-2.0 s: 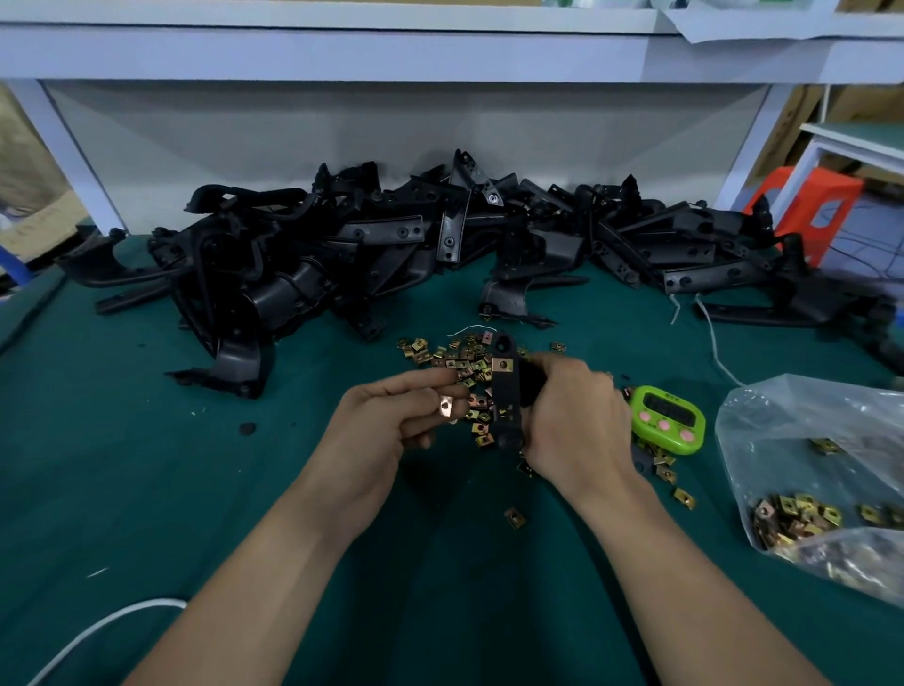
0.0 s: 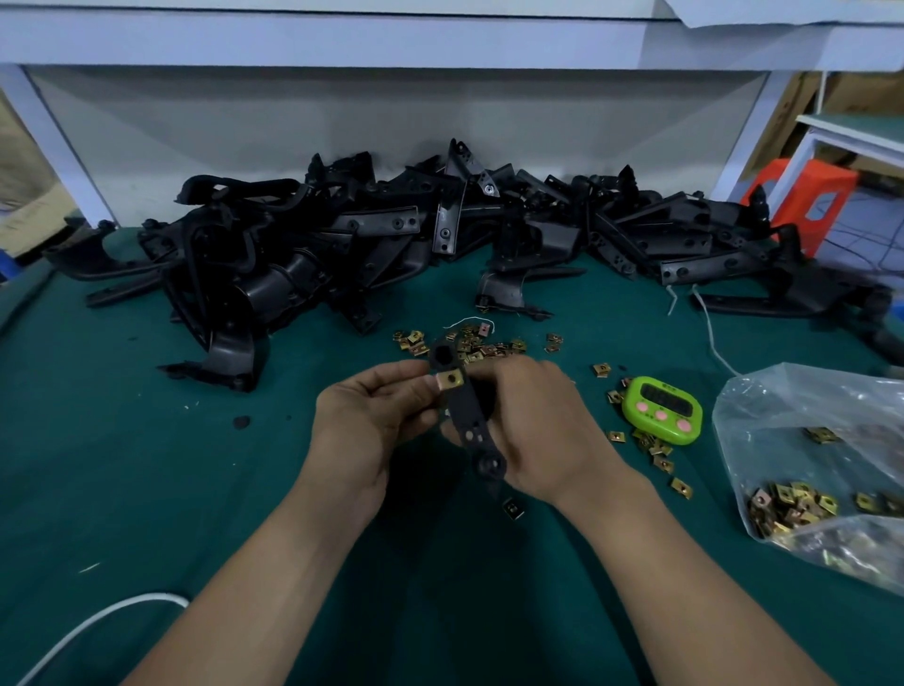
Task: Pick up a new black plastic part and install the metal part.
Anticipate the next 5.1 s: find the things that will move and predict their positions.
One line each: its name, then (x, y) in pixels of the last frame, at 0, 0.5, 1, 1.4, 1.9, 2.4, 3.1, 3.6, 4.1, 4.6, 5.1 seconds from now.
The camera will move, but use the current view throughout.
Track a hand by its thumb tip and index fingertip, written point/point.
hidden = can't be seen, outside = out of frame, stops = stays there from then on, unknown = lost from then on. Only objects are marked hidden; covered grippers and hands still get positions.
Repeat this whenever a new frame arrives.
black plastic bracket: (466, 410) (499, 392) (497, 392) (496, 392) (498, 391) (498, 400) (492, 409) (495, 400) (491, 400) (495, 396) (486, 394)
brass metal clip: hidden hidden (414, 399) (439, 401) (476, 405) (483, 424) (489, 424) (492, 423) (492, 419) hidden hidden
left hand: (460, 393)/(453, 384) (452, 442)/(467, 432) (436, 402)/(457, 403) (442, 384)/(446, 388) (477, 412)/(483, 399) (482, 433)/(492, 436) (495, 438)/(495, 451) (480, 428)/(511, 433) (493, 421)/(499, 443) (495, 413)/(505, 426) (483, 410)/(494, 428)
right hand: (450, 418)/(445, 418) (511, 411)/(501, 377) (507, 414)/(498, 373) (504, 415)/(497, 375) (521, 405)/(515, 371) (552, 392)/(537, 383) (540, 392)/(521, 387) (538, 398)/(515, 368) (532, 406)/(522, 392) (552, 390)/(538, 388) (526, 405)/(515, 386)

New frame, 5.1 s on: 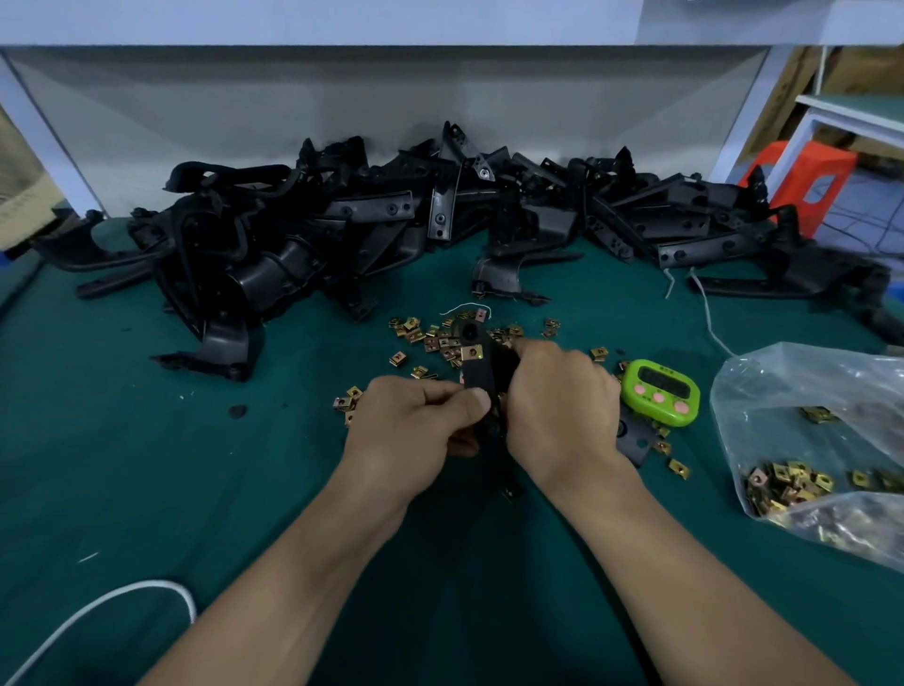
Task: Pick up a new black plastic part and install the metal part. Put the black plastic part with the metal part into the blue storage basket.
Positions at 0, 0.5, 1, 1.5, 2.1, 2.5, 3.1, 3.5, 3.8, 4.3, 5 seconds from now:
black plastic bracket: (483, 379) (477, 394) (493, 377) (533, 325) outside hidden hidden hidden hidden hidden hidden
black plastic bracket: (503, 276) (503, 276) (503, 276) (503, 276) (503, 276) (503, 276) (503, 276) (496, 261) (509, 247) (545, 247) (492, 305)
left hand: (480, 394)/(491, 412) (487, 418)/(485, 439) (485, 405)/(496, 420) (529, 335)/(539, 347) outside outside (425, 298)/(439, 291) (411, 357)/(413, 336) (396, 346)/(405, 341) (381, 336)/(390, 318) (382, 335)/(377, 307)
right hand: (524, 390)/(512, 371) (520, 390)/(508, 375) (528, 390)/(518, 365) (575, 354)/(567, 331) outside outside (570, 273)/(562, 244) (477, 286)/(491, 236) (494, 287)/(477, 239) (506, 269)/(535, 256) (542, 319)/(516, 281)

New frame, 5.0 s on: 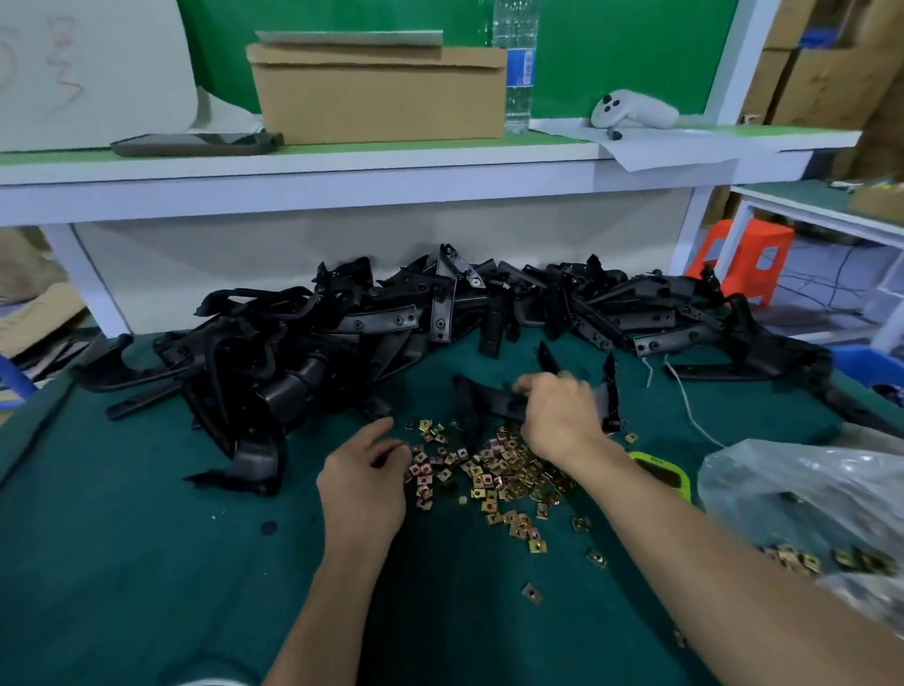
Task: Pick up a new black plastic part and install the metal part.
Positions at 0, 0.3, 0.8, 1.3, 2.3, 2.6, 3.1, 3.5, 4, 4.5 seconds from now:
black plastic bracket: (494, 403) (482, 403) (505, 449) (505, 465) (509, 465) (503, 468) (503, 472) (500, 472) (484, 471) (488, 474)
brass metal clip: hidden hidden hidden hidden hidden (466, 461) (479, 469) (478, 475) (453, 479) hidden
left hand: (400, 443)/(395, 417) (372, 428)/(399, 442) (396, 452)/(415, 431) (437, 454)/(441, 456) (457, 460)/(469, 457) (464, 459)/(479, 451) (486, 482)/(480, 463) (478, 480)/(480, 461) (469, 490)/(466, 473) (476, 486)/(482, 449)
right hand: (541, 416)/(514, 381) (523, 434)/(514, 373) (511, 461)/(533, 451) (521, 473)/(534, 470) (532, 487)/(536, 472) (530, 488)/(531, 469) (534, 485)/(529, 471) (539, 484)/(520, 465) (514, 488)/(508, 469) (517, 490)/(505, 464)

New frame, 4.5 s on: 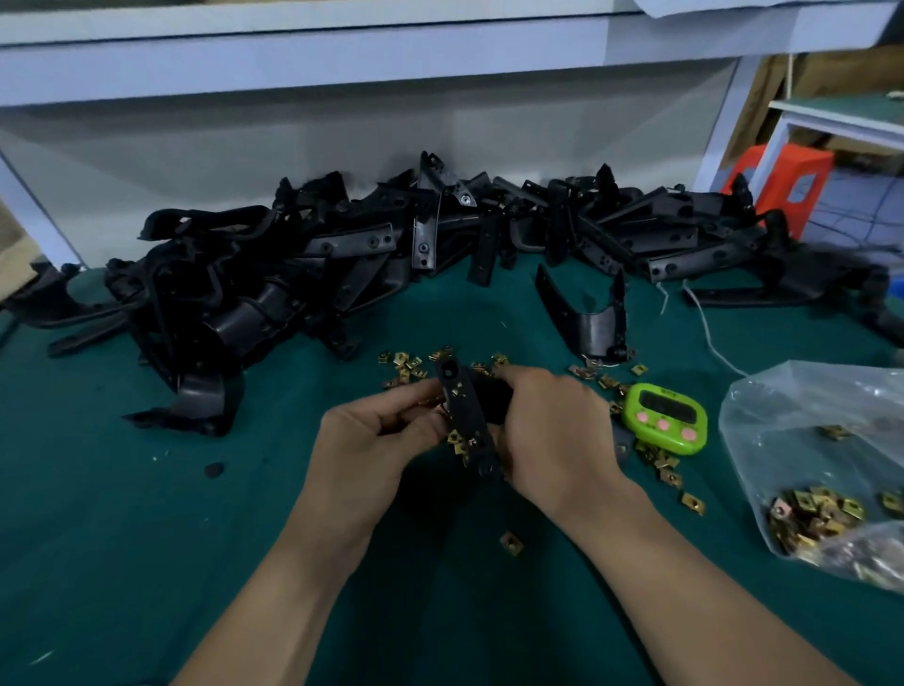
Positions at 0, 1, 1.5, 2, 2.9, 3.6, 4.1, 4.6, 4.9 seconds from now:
black plastic bracket: (469, 412) (479, 410) (485, 415) (480, 422) (470, 424) (504, 404) stops
brass metal clip: hidden hidden (448, 410) (449, 411) (453, 399) (488, 367) (485, 371) stops
left hand: (449, 423)/(453, 379) (443, 409)/(439, 413) (450, 417)/(444, 413) (450, 418)/(445, 411) (440, 391)/(464, 400) (357, 407)/(374, 400) (368, 421)/(394, 403) (331, 433)/(386, 395) (323, 449)/(364, 442)
right hand: (502, 429)/(487, 400) (519, 425)/(496, 397) (526, 417)/(507, 402) (531, 408)/(505, 402) (474, 440)/(473, 398) (526, 421)/(509, 391) (524, 425)/(506, 390) (519, 425)/(501, 390) (515, 425)/(498, 390)

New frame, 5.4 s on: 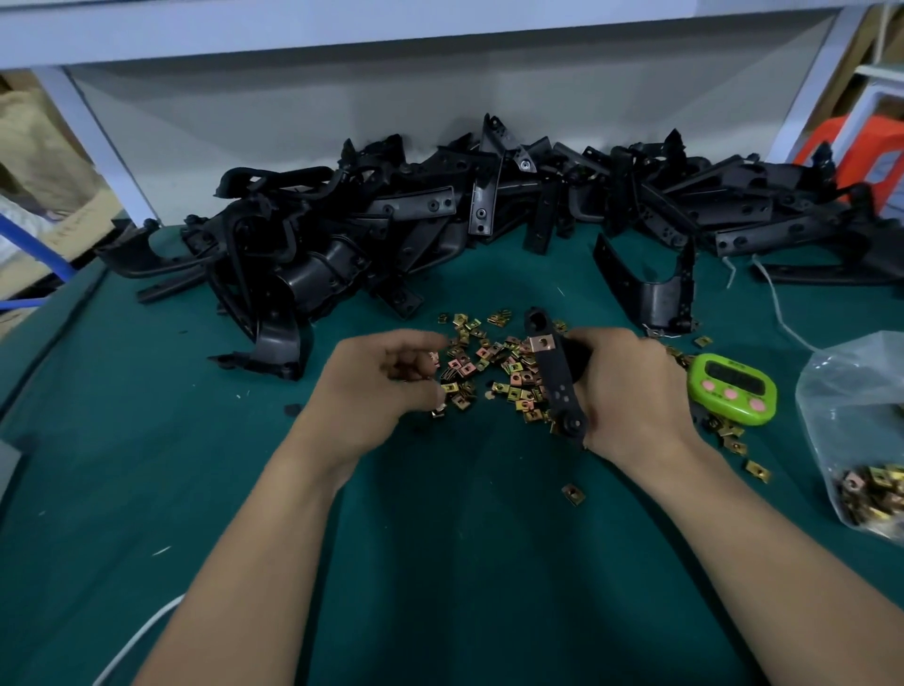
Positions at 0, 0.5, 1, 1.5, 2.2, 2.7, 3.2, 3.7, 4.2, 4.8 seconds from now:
black plastic bracket: (557, 375) (543, 383) (558, 363) (563, 333) (559, 372) (558, 372) (559, 375) (545, 377) (552, 365) (552, 377)
brass metal clip: (541, 342) (519, 349) (538, 329) (547, 300) (543, 339) (545, 342) (544, 346) (524, 356) (536, 340) (535, 352)
brass metal clip: hidden hidden hidden hidden (516, 364) (545, 392) (548, 398) (552, 393) (556, 387) (559, 399)
left hand: (441, 403)/(452, 350) (397, 377)/(428, 350) (453, 408)/(457, 394) (512, 391)/(517, 357) (510, 362)/(530, 375) (535, 379)/(554, 413) (541, 389)/(557, 417) (552, 386)/(553, 421) (543, 389)/(553, 391) (543, 392)/(559, 419)
right hand: (575, 390)/(553, 355) (526, 408)/(526, 408) (543, 385)/(562, 397) (529, 350)/(541, 378) (575, 384)/(562, 351) (590, 373)/(580, 359) (605, 368)/(596, 368) (592, 374)/(581, 370) (586, 390)/(572, 367) (617, 373)/(599, 372)

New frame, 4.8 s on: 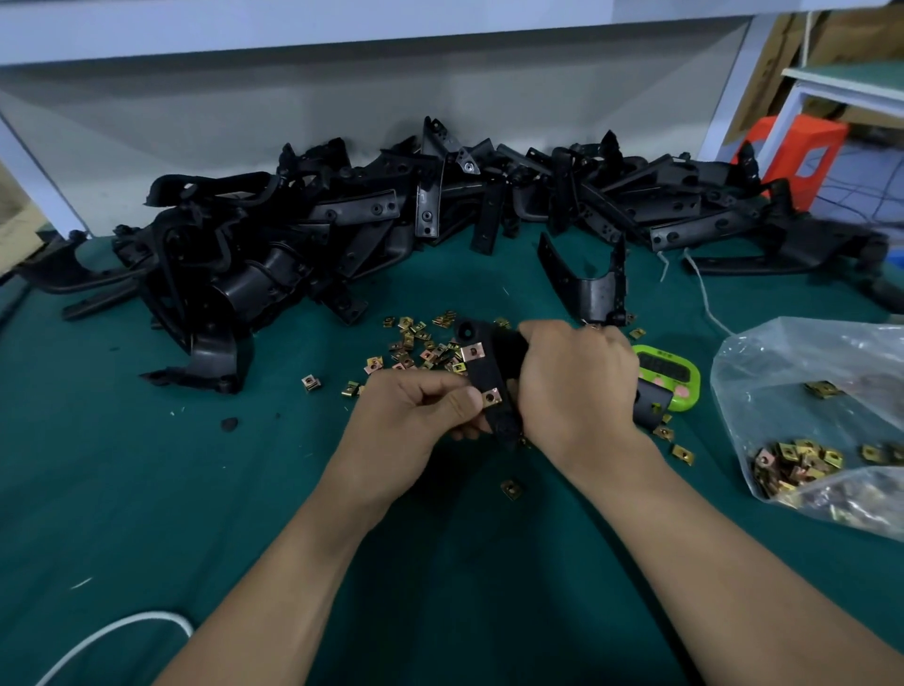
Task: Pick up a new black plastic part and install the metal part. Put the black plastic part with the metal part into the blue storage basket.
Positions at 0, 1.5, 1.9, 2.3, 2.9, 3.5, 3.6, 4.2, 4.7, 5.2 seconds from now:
black plastic bracket: (487, 376) (551, 333) outside outside hidden hidden hidden hidden hidden hidden
black plastic bracket: (592, 294) (592, 294) (592, 294) (592, 294) (592, 294) (592, 294) (596, 267) (503, 323) (498, 358) (524, 358)
brass metal clip: (473, 352) (534, 302) outside outside hidden hidden hidden hidden hidden hidden
brass metal clip: (492, 397) (551, 359) hidden hidden hidden hidden hidden hidden hidden hidden
left hand: (478, 391)/(491, 417) (535, 362)/(547, 336) outside outside (843, 150)/(873, 125) (331, 348)/(350, 331) (335, 359)/(339, 335) (438, 370)/(428, 314) (464, 387)/(459, 346) (404, 385)/(418, 354)
right hand: (552, 369)/(533, 369) (604, 332)/(594, 331) outside outside outside (530, 270)/(550, 249) (534, 282)/(569, 240) (492, 264)/(508, 265) (493, 308)/(488, 314) (518, 294)/(515, 316)

